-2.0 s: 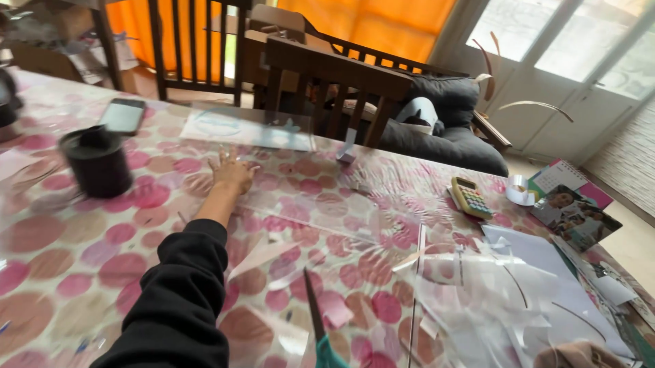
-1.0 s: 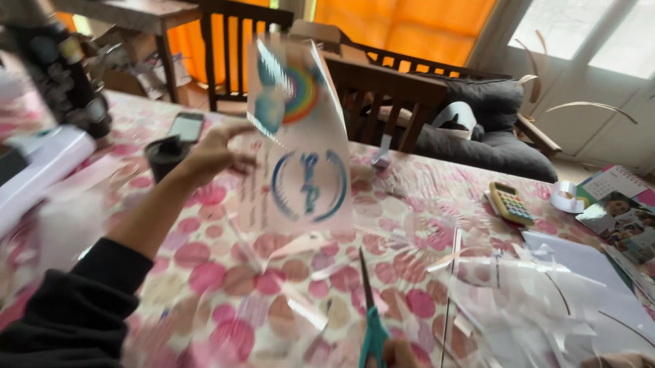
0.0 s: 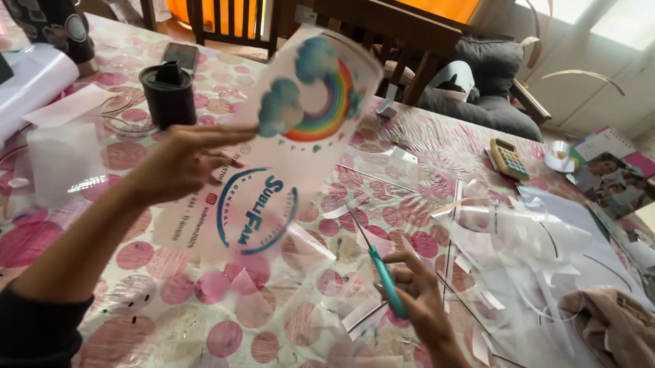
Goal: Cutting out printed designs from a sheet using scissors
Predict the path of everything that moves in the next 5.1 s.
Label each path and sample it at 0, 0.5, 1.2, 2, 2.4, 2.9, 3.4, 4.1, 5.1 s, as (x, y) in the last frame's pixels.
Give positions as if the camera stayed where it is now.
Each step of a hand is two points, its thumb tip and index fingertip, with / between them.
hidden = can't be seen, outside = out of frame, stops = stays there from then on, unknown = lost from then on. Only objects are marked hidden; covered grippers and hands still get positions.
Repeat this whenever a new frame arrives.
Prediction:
teal-handled scissors: (378, 262) (393, 276) (390, 282) (378, 290) (373, 291) (367, 291) (363, 290) (390, 264) (409, 228)
film sheet with rainbow print: (305, 102) (302, 149) (306, 161) (335, 192) (338, 197) (348, 209) (339, 208) (321, 221) (321, 221)
film piece with blue SubliFam logo: (244, 210) (261, 253) (269, 261) (280, 300) (286, 310) (289, 322) (290, 331) (218, 263) outside
left hand: (226, 166)/(254, 138) (240, 185)/(268, 143) (258, 209)/(283, 150) (286, 245)/(316, 182) (295, 258)/(329, 195) (308, 270)/(344, 214) (306, 265)/(347, 220) (201, 209)/(220, 172) outside
right hand: (377, 287)/(379, 269) (410, 309)/(397, 285) (407, 320)/(393, 293) (398, 327)/(384, 300) (391, 328)/(380, 301) (385, 325)/(375, 304) (381, 322)/(372, 299) (399, 297)/(396, 275) unknown

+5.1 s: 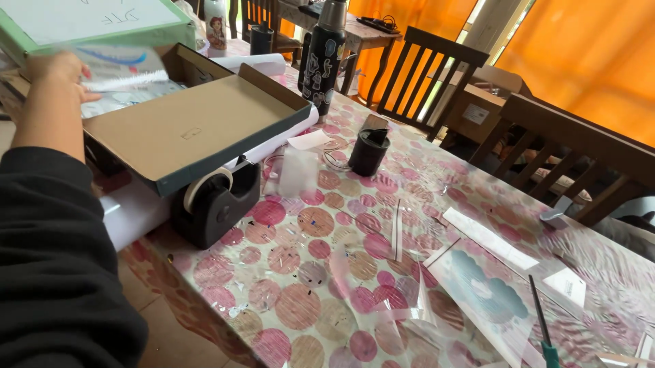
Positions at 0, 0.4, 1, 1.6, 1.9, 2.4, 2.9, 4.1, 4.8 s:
teal-handled scissors: (560, 356) (565, 351) outside outside outside outside outside outside outside
film sheet with rainbow print: (483, 294) (483, 294) (519, 305) (634, 333) (613, 350) (634, 356) (617, 352) outside outside
film piece with blue SubliFam logo: (115, 67) (124, 87) hidden hidden hidden hidden hidden hidden hidden
left hand: (85, 86)/(49, 64) (225, 15)/(208, 5) (459, 275)/(446, 223) (507, 286)/(501, 227) (529, 250)/(497, 204) (534, 321)/(527, 314) (498, 315)/(494, 324) (531, 281)/(545, 270) (544, 292)/(550, 305)

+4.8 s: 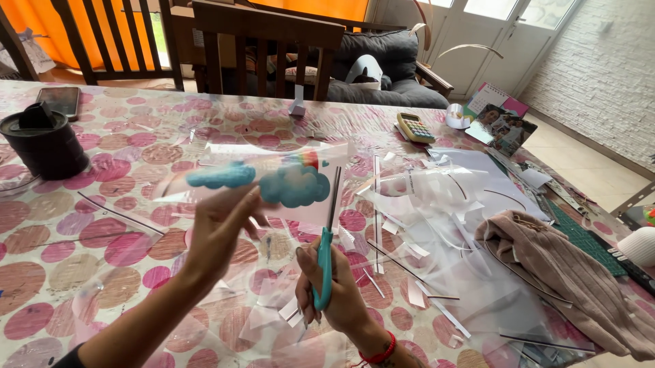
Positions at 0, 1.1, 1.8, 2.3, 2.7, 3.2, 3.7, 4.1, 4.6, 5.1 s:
teal-handled scissors: (326, 243) (319, 250) (312, 254) (306, 265) (305, 265) (311, 261) (300, 261) (294, 267) (305, 261) (306, 261)
film sheet with rainbow print: (261, 179) (226, 143) (213, 172) (193, 154) (192, 149) (157, 173) (147, 132) (182, 134) (202, 139) (194, 141)
left hand: (257, 195)/(274, 199) (154, 178)/(157, 131) (178, 189)/(163, 97) (140, 193)/(131, 102) (135, 164)/(122, 97) (92, 169)/(95, 118) (95, 147)/(84, 90) (137, 159)/(115, 98) (158, 167)/(136, 109) (147, 169)/(118, 105)
right hand: (299, 251)/(309, 268) (289, 268)/(309, 275) (283, 274)/(304, 277) (277, 291)/(297, 293) (290, 296)/(298, 291) (291, 290)/(299, 286) (283, 276)/(286, 282) (290, 283)/(285, 294) (291, 277)/(293, 287) (284, 281)/(291, 290)

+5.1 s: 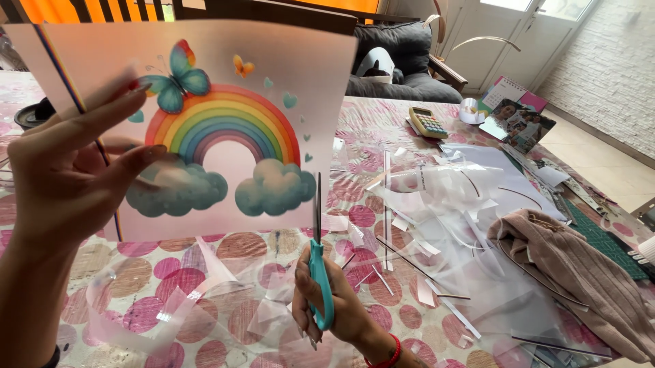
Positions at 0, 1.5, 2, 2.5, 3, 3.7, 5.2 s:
teal-handled scissors: (317, 254) (325, 254) (316, 259) (306, 268) (304, 273) (306, 274) (328, 251)
film sheet with rainbow print: (210, 131) (228, 178) (210, 197) (188, 220) (183, 242) (186, 268) (230, 221)
left hand: (163, 158)/(137, 94) (169, 191)/(173, 127) (142, 198)/(166, 143) (129, 212)/(169, 168) (146, 237)/(194, 189) (171, 250)/(220, 215) (213, 195)/(223, 183)
right hand: (296, 272)/(302, 282) (294, 275)/(291, 277) (290, 289)/(311, 289) (286, 302)/(304, 299) (287, 305)/(307, 302) (286, 302)/(302, 303) (308, 266)/(321, 274)

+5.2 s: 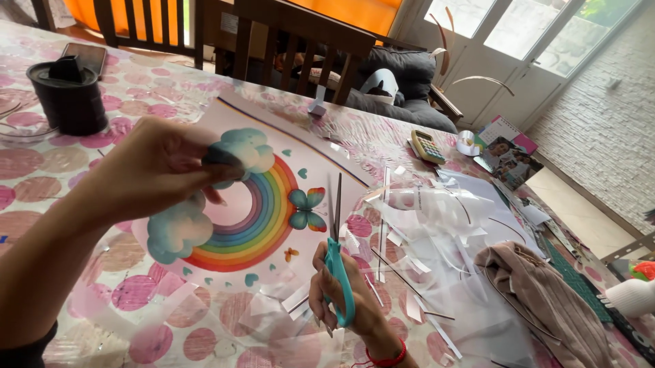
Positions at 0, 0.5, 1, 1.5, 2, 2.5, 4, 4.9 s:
teal-handled scissors: (334, 254) (327, 254) (319, 261) (312, 268) (311, 270) (310, 272) (333, 242) (308, 239)
film sheet with rainbow print: (246, 210) (238, 205) (223, 217) (208, 237) (205, 264) (210, 279) (229, 241) outside
left hand: (235, 181)/(245, 171) (231, 175)/(240, 172) (219, 190)/(236, 182) (221, 211)/(227, 213) (226, 226)/(230, 227) (232, 243)/(233, 245) (239, 204)/(261, 208) outside
right hand: (314, 265)/(322, 276) (311, 273)/(315, 281) (300, 285)/(312, 286) (294, 296)/(306, 293) (294, 300)/(283, 284) (295, 292)/(290, 294) (311, 252)/(316, 261) (313, 262)/(319, 248)

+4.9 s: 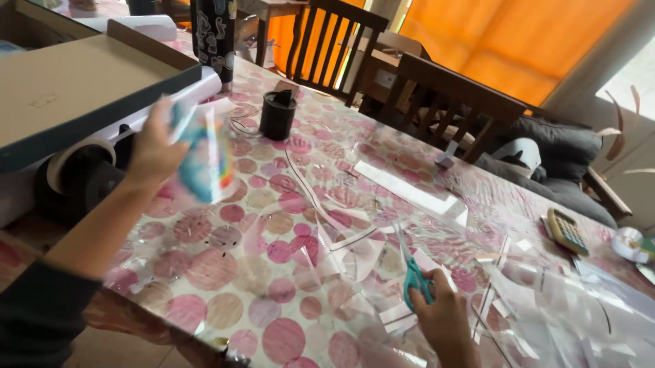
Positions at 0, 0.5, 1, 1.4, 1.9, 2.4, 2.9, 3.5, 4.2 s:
teal-handled scissors: (412, 270) (421, 281) (436, 237) (429, 238) (440, 247) stops
film sheet with rainbow print: (202, 153) (156, 210) (156, 210) (156, 210) hidden hidden hidden hidden hidden
bunch of translucent film offcuts: (327, 240) (327, 240) (327, 240) (327, 240) (371, 251) (378, 243) (535, 209) (484, 232) (484, 232)
clear film scrap: hidden hidden hidden hidden hidden (358, 277) (358, 277) (368, 285) (364, 259)
left hand: (196, 140)/(182, 103) (158, 191)/(170, 150) (280, 299)/(317, 242) (315, 240)/(330, 178) (352, 274)/(363, 271) (349, 217)/(353, 198) (293, 307)/(340, 265) (318, 301)/(315, 290) (336, 288)/(327, 284)
right hand: (412, 291)/(421, 282) (427, 298)/(428, 281) (443, 249)/(443, 242) (411, 268)/(431, 235) (336, 304)/(382, 232) (388, 264)/(382, 271) (578, 242)/(628, 227) (419, 341)/(441, 261) (356, 315)/(368, 281)

